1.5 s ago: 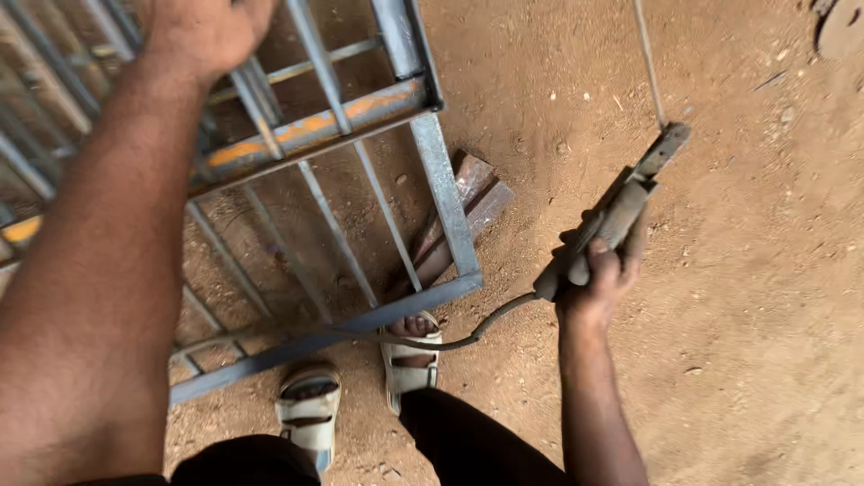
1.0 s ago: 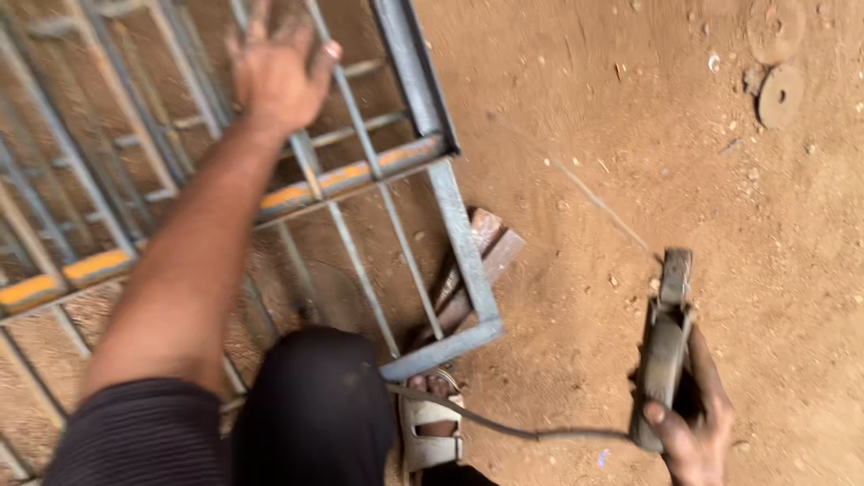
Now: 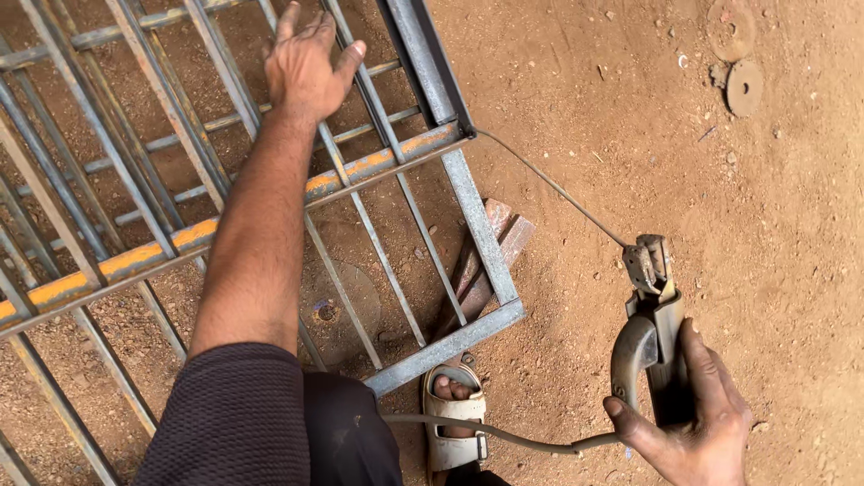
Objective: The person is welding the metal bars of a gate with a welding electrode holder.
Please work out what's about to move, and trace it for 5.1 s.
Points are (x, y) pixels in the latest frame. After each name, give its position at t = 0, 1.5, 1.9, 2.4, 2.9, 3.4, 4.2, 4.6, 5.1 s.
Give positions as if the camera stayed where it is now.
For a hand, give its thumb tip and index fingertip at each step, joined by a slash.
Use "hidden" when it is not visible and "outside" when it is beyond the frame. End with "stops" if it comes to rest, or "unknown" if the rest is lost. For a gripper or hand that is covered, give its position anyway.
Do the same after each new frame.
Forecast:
welding electrode holder with rod: (652, 344) (638, 315) (612, 304) (597, 298) (601, 297) (615, 293) (627, 286) (628, 293) (651, 305)
left hand: (361, 46)/(324, 14) (354, 50)/(326, 30) (353, 54)/(323, 35) (348, 53)/(318, 34) (348, 51)/(317, 33) (349, 42)/(320, 25) (361, 48)/(334, 29) (369, 50)/(337, 30) (359, 51)/(319, 4)
right hand: (614, 400)/(687, 327) (619, 370)/(661, 293) (612, 353)/(635, 284) (603, 345)/(616, 274) (604, 346)/(620, 273) (614, 347)/(633, 267) (629, 335)/(643, 258) (632, 333)/(643, 261) (649, 354)/(673, 270)

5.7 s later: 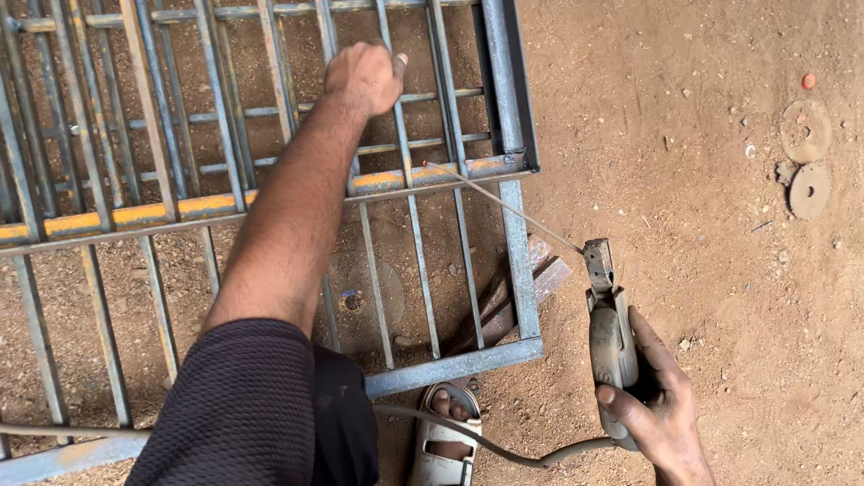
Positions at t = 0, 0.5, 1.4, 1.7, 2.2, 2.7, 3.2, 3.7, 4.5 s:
welding electrode holder with rod: (612, 343) (607, 343) (603, 338) (595, 336) (591, 334) (598, 328) (611, 326) (639, 314) (603, 330)
left hand: (402, 60)/(375, 66) (403, 61)/(383, 67) (399, 57)/(376, 57) (399, 58)/(376, 58) (398, 56)/(373, 56) (398, 52)/(373, 57) (401, 53)/(377, 58) (405, 49)/(382, 58) (395, 77)/(373, 69)
right hand: (606, 393)/(634, 316) (600, 391)/(629, 317) (595, 385)/(625, 313) (589, 384)/(618, 310) (587, 382)/(612, 311) (591, 387)/(624, 307) (605, 383)/(633, 300) (642, 365)/(655, 282) (603, 380)/(630, 299)

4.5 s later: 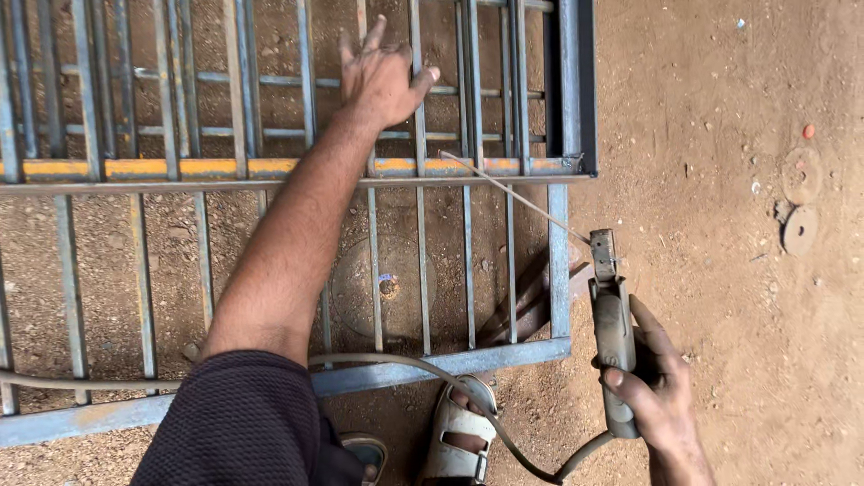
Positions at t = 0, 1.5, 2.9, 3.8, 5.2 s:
welding electrode holder with rod: (613, 332) (596, 331) (590, 325) (607, 318) (686, 297)
left hand: (429, 75)/(404, 65) (411, 64)/(397, 54) (421, 69)/(403, 53) (422, 70)/(403, 58) (462, 38)/(447, 18)
right hand: (614, 378)/(637, 305) (592, 375)/(619, 306) (589, 371)/(610, 301) (602, 371)/(628, 293) (674, 334)/(713, 257)

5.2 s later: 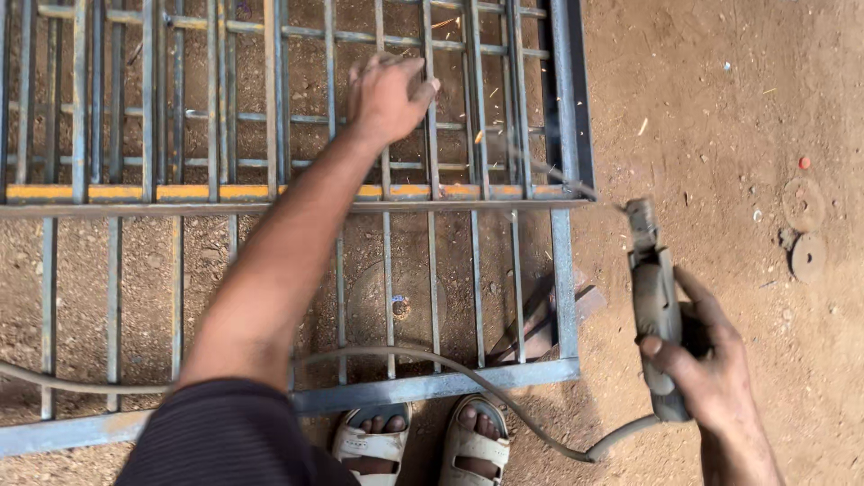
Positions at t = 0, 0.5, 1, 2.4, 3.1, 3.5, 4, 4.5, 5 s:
welding electrode holder with rod: (656, 311) (616, 287) (586, 246) (576, 306) (554, 310) (550, 307) (539, 308) stops
right hand: (648, 345)/(677, 273) (618, 329)/(641, 257) (585, 336)/(610, 265) (567, 351)/(604, 280) (549, 355)/(578, 282) (546, 355)/(574, 280) (533, 350)/(560, 281) stops

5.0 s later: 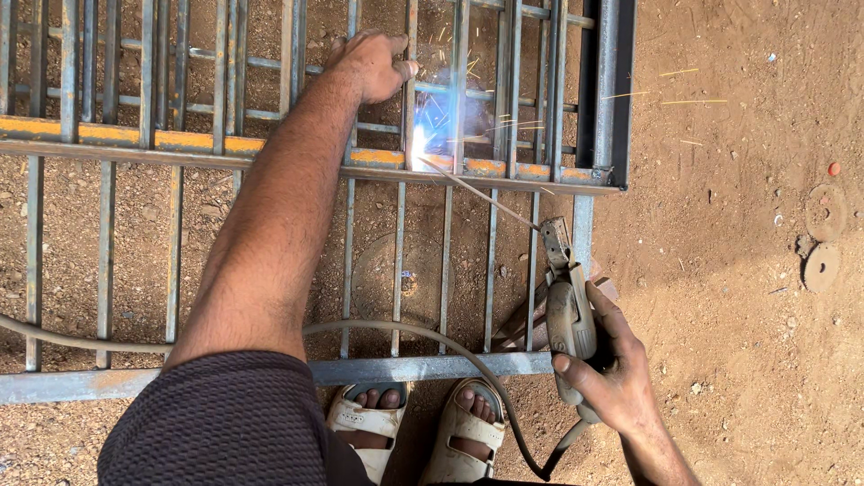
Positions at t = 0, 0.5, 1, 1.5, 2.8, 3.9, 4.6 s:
welding electrode holder with rod: (568, 317) (575, 314) (583, 301) (574, 246) (520, 330) (499, 341) (497, 335)
left hand: (414, 69)/(400, 38) (412, 72)/(398, 40) (407, 66)/(398, 34) (244, 40)/outside (336, 62)/(340, 51) (367, 76)/(352, 50) (366, 76)/(353, 49)
right hand: (562, 361)/(592, 290) (570, 359)/(597, 286) (577, 342)/(597, 269) (569, 285)/(595, 218) (481, 376)/(574, 300) (475, 394)/(532, 311) (477, 393)/(530, 308)

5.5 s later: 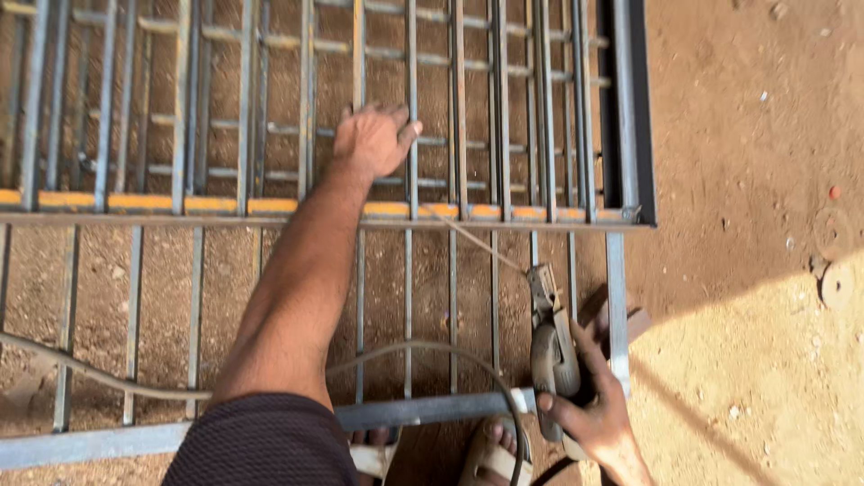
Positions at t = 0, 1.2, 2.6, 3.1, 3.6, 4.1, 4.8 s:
welding electrode holder with rod: (553, 355) (563, 346) (594, 318) (597, 325) (565, 338) (550, 339) (533, 330)
left hand: (421, 125)/(403, 106) (421, 126)/(404, 106) (424, 123)/(407, 108) (416, 91)/(400, 65) (384, 116)/(374, 103) stops
right hand: (544, 398)/(574, 325) (556, 393)/(581, 318) (592, 356)/(599, 284) (595, 355)/(604, 285) (556, 381)/(588, 306) (542, 383)/(569, 307) (528, 374)/(553, 298)

